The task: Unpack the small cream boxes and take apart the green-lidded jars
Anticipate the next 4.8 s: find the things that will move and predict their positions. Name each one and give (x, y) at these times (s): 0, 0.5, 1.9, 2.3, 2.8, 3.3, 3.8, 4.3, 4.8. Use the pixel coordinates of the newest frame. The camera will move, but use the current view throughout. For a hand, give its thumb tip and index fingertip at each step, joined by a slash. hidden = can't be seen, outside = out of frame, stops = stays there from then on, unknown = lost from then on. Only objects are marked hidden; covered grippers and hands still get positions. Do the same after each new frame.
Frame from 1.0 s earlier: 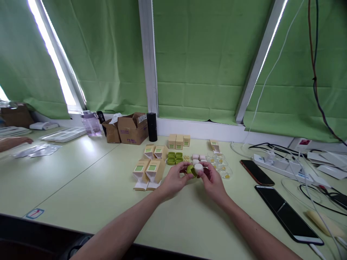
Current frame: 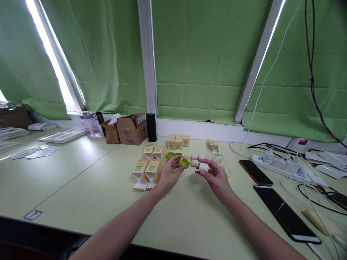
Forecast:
green square jar lid: (184, 162) (183, 162) (184, 162) (184, 161) (186, 163) (191, 167) (195, 171) (198, 170) (199, 172)
left hand: (187, 165)/(183, 157) (186, 164)/(182, 157) (186, 164)/(182, 157) (186, 164)/(182, 157) (189, 168)/(184, 159) (196, 176)/(185, 166) (198, 178)/(188, 172) (195, 173)/(189, 170) (191, 173)/(190, 169)
right hand: (201, 171)/(201, 162) (208, 169)/(206, 161) (209, 171)/(204, 167) (210, 171)/(204, 166) (208, 168)/(204, 161) (194, 176)/(197, 164) stops

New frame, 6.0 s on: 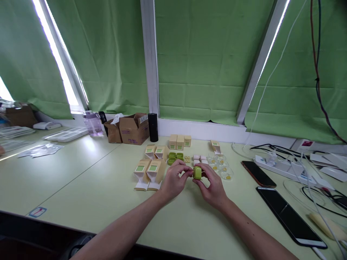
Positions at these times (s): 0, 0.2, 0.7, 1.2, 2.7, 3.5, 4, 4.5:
green square jar lid: (197, 173) (197, 172) (198, 169) (192, 166) (191, 169) (190, 168) stops
left hand: (191, 171)/(193, 174) (190, 172)/(193, 174) (193, 174)/(193, 165) (190, 171)/(190, 159) (187, 172)/(192, 163) (186, 171)/(191, 162) stops
right hand: (197, 178)/(195, 166) (197, 179)/(195, 166) (198, 174)/(196, 162) (196, 172)/(190, 158) (196, 168)/(192, 171) stops

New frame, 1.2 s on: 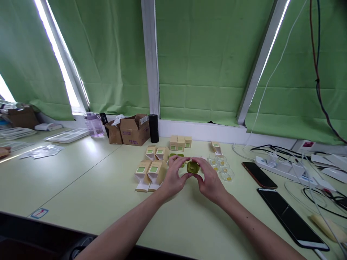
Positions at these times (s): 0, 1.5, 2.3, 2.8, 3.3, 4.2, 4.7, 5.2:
green square jar lid: (193, 168) (191, 170) (191, 169) (190, 169) (190, 168) (179, 156) stops
left hand: (191, 173)/(191, 160) (188, 173)/(193, 165) (187, 172)/(192, 163) (187, 171)/(191, 162) (185, 171)/(191, 162) (178, 162)/(177, 153) (179, 162)/(177, 154) (178, 159)/(177, 158)
right hand: (197, 174)/(191, 159) (197, 169)/(192, 172) (196, 169)/(193, 174) (195, 169)/(193, 174) (195, 170)/(193, 174) (193, 167)/(191, 169) (192, 166)/(191, 168) (195, 169)/(192, 170)

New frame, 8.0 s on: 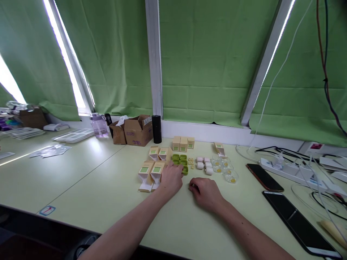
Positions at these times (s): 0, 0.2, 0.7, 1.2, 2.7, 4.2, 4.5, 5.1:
small cream box with green label: (191, 143) (191, 143) (191, 143) (191, 143) (198, 180) (199, 179) (198, 179) (198, 169)
left hand: (181, 175)/(182, 173) (182, 170)/(184, 169) (187, 177)/(187, 180) (188, 176)/(187, 179) (184, 176)/(190, 170) (194, 186)/(193, 171) (196, 186)/(194, 173) (193, 175)/(195, 167)
right hand: (194, 188)/(191, 190) (194, 188)/(192, 190) (201, 160)/(198, 161) (196, 145)/(194, 138) (204, 186)/(204, 170) (215, 171)/(214, 165) (210, 164)/(210, 158) (200, 178)/(204, 163)

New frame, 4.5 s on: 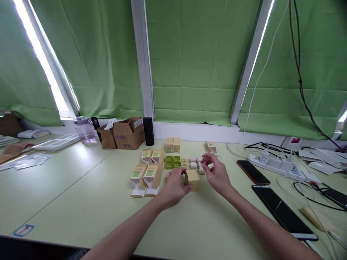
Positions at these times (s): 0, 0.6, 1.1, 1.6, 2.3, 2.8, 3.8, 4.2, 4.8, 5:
small cream box with green label: (192, 180) (191, 170) (192, 171) (192, 171) (190, 171) (190, 171) (187, 169) (187, 170) (190, 174) (189, 173)
left hand: (190, 187)/(187, 174) (186, 176)/(188, 168) (188, 177)/(191, 170) (188, 178)/(192, 169) (185, 178)/(188, 165) (185, 178)/(191, 166) (184, 177)/(186, 160) (183, 177)/(188, 160) (189, 180)/(197, 167) (188, 178)/(196, 165)
right hand: (203, 164)/(202, 158) (193, 179)/(197, 164) (195, 179)/(199, 164) (196, 178)/(199, 163) (203, 172)/(204, 162) (212, 171)/(204, 164) (202, 177)/(195, 172) (198, 179)/(193, 170) (197, 174)/(196, 175) (199, 172)/(200, 175)

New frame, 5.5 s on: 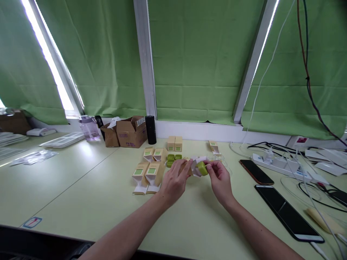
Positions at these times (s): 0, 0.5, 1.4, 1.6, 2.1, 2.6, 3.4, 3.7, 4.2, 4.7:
small cream box with green label: (190, 168) (190, 169) (181, 160) (178, 156) (179, 158) (183, 160) (194, 166) (196, 163) (195, 163) (194, 165)
clear jar with green lid: (201, 169) (195, 192) (199, 186) (198, 180) (197, 181) stops
left hand: (186, 172)/(192, 159) (188, 176)/(198, 165) (179, 167)/(180, 151) (178, 164)/(175, 149) (177, 160)/(174, 151) (177, 159)/(178, 155) (184, 163)/(186, 155) (192, 175)/(191, 157) stops
right hand: (208, 165)/(208, 167) (193, 179)/(199, 183) (200, 180)/(200, 182) (201, 170)/(199, 172) (198, 172)/(195, 174) (198, 174)/(195, 171) (200, 169)/(196, 169) (202, 165)/(199, 165) (200, 167)/(198, 166) (198, 169)/(196, 168)

